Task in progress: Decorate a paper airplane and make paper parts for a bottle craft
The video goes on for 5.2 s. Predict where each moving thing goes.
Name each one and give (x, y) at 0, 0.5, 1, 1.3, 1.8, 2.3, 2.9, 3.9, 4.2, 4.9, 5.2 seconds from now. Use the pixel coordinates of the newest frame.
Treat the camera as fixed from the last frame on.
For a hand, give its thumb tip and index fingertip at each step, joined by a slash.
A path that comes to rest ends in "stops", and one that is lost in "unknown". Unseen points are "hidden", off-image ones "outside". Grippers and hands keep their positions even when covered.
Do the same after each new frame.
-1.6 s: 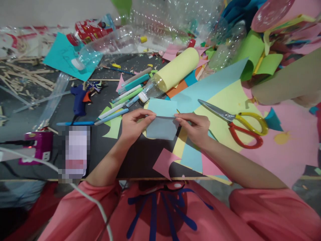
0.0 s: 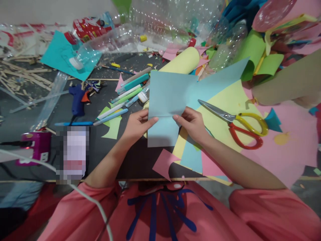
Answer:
light blue paper sheet: (168, 108) (166, 131) (165, 110) (165, 114) (155, 109) (154, 107) (160, 108) (166, 111) (166, 110) (168, 111) (169, 113)
scissors with red and yellow handles: (233, 120) (233, 120) (233, 120) (233, 120) (233, 118) (233, 119) (237, 124) (216, 126) (215, 125) (216, 126) (212, 127)
left hand: (161, 118)/(159, 114) (153, 115)/(155, 116) (158, 118)/(148, 102) (156, 119)/(160, 114) (149, 113)/(152, 106) (148, 113)/(150, 104) (156, 116)/(157, 109) (157, 122)/(163, 111) (158, 122)/(162, 110) (159, 123)/(164, 110) (161, 123)/(165, 112)
right hand: (172, 116)/(173, 119) (175, 116)/(170, 117) (173, 112)/(177, 117) (172, 113)/(174, 116) (234, 121)/(230, 111) (241, 127)/(230, 114) (228, 130)/(227, 120) (212, 139)/(206, 126) (209, 138)/(206, 125) (210, 134)/(208, 126) (206, 137)/(205, 128)

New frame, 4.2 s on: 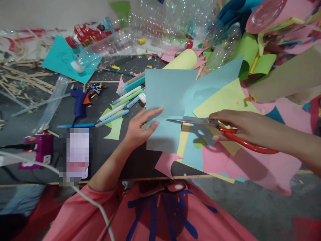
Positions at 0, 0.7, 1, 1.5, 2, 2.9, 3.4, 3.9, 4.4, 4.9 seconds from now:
light blue paper sheet: (167, 110) (169, 111) (170, 112) (170, 113) (171, 113) (172, 115) (173, 116) (173, 116) (168, 113) (162, 130)
scissors with red and yellow handles: (215, 123) (216, 124) (212, 125) (209, 125) (209, 126) (204, 125) (199, 126) (199, 126) (205, 124) (231, 117)
left hand: (159, 121)/(163, 110) (161, 122)/(164, 110) (162, 123)/(166, 111) (162, 124)/(168, 112) (163, 125)/(167, 112) (164, 125)/(168, 111) (164, 126)/(169, 112) (163, 126)/(168, 111) (162, 123)/(165, 108) (159, 118)/(157, 103)
right hand: (210, 136)/(206, 124) (210, 132)/(208, 125) (206, 134)/(204, 127) (202, 138)/(203, 130) (202, 137)/(207, 131) (198, 138)/(202, 132) (193, 136)/(197, 131) (192, 135)/(199, 133) (198, 133)/(201, 126) (235, 125)/(230, 115)

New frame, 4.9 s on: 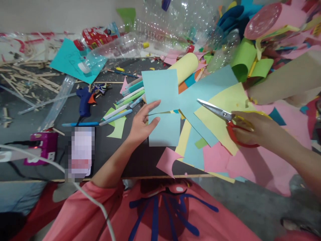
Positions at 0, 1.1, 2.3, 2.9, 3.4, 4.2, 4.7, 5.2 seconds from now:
light blue paper offcut: (161, 90) (182, 96) hidden hidden hidden hidden hidden hidden
left hand: (161, 117)/(160, 103) (163, 121)/(162, 105) (165, 117)/(163, 119) (158, 118)/(166, 116) (155, 116)/(161, 115) (166, 120)/(165, 118) (167, 120)/(165, 120) (165, 119)/(163, 118)
right hand: (235, 126)/(231, 116) (187, 105)/(194, 104) (165, 118)/(164, 117) (171, 117)/(166, 113) (168, 115)/(164, 116) (168, 120)/(166, 119) (169, 120)/(167, 121) (170, 120)/(168, 120)

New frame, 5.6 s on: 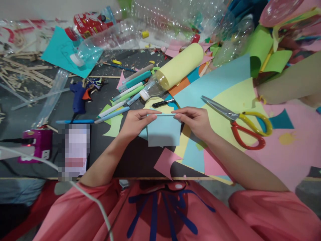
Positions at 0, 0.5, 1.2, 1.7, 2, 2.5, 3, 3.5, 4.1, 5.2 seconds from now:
left hand: (160, 116)/(160, 114) (164, 119)/(164, 119) (165, 121)/(165, 123) (164, 121)/(166, 121) (163, 120)/(165, 120) (165, 121)/(165, 122) (164, 120)/(164, 120) (164, 119)/(165, 121) (164, 120)/(166, 121) (163, 119)/(164, 116)
right hand: (171, 115)/(170, 116) (167, 120)/(166, 120) (165, 122)/(167, 125) (166, 122)/(166, 123) (165, 122)/(165, 119) (165, 122)/(165, 123) (166, 122)/(166, 121) (166, 120)/(167, 121) (166, 120)/(167, 121) (167, 117)/(167, 118)

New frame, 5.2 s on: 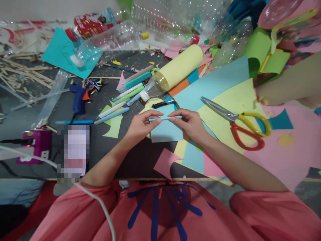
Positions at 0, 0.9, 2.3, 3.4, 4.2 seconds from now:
light blue paper sheet: (166, 129) (165, 128) (164, 126) (165, 123) (164, 120)
left hand: (163, 119)/(163, 116) (163, 120)/(163, 121) (164, 121)/(163, 122) (162, 119)/(161, 120) (159, 116)/(157, 117)

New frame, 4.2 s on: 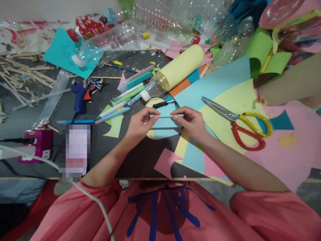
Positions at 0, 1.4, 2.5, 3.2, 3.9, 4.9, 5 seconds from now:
light blue paper sheet: (165, 120) (161, 120) (164, 129) (165, 129) (167, 128) (170, 124) (174, 118)
blue hot glue gun: (80, 96) (80, 96) (80, 96) (80, 96) (80, 96) (104, 75) (121, 85)
left hand: (160, 116)/(157, 117) (165, 121)/(158, 113) (170, 129)/(161, 128) (175, 128)/(160, 126) (148, 104)/(146, 115) (115, 92)/(107, 92) (129, 102)/(120, 97)
right hand: (170, 116)/(170, 117) (166, 127)/(165, 123) (160, 136)/(170, 134) (160, 134)/(170, 130) (162, 134)/(172, 128) (167, 128)/(175, 125) (171, 121)/(177, 120)

